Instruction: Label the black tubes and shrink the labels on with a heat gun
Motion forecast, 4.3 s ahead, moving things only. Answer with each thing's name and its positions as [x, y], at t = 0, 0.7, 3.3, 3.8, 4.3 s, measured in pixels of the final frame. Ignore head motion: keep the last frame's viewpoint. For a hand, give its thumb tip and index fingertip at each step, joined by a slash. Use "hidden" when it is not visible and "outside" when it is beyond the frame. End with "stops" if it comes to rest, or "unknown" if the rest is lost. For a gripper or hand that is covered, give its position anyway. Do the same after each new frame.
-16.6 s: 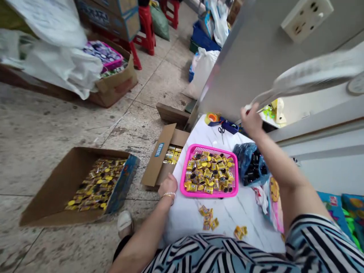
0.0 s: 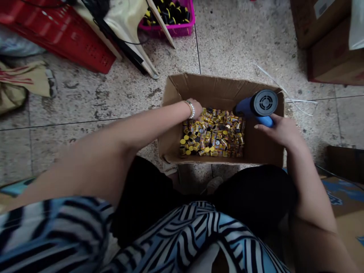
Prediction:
blue heat gun: [257, 106] [268, 116] [269, 144] [269, 133] hidden
open cardboard box of labelled tubes: [221, 121] [208, 116] [203, 115] stops
right hand: [256, 127]/[266, 122] [262, 136]/[276, 133] [270, 166]/[286, 169] [267, 152]/[284, 152] unknown

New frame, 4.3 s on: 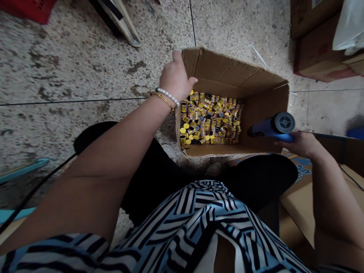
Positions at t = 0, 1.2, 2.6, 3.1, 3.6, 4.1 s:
blue heat gun: hidden [268, 95] [247, 136] [233, 134] [222, 128] [214, 128]
left hand: [195, 81]/[182, 59] [194, 83]/[181, 61] [191, 84]/[178, 62] [188, 84]/[180, 63] stops

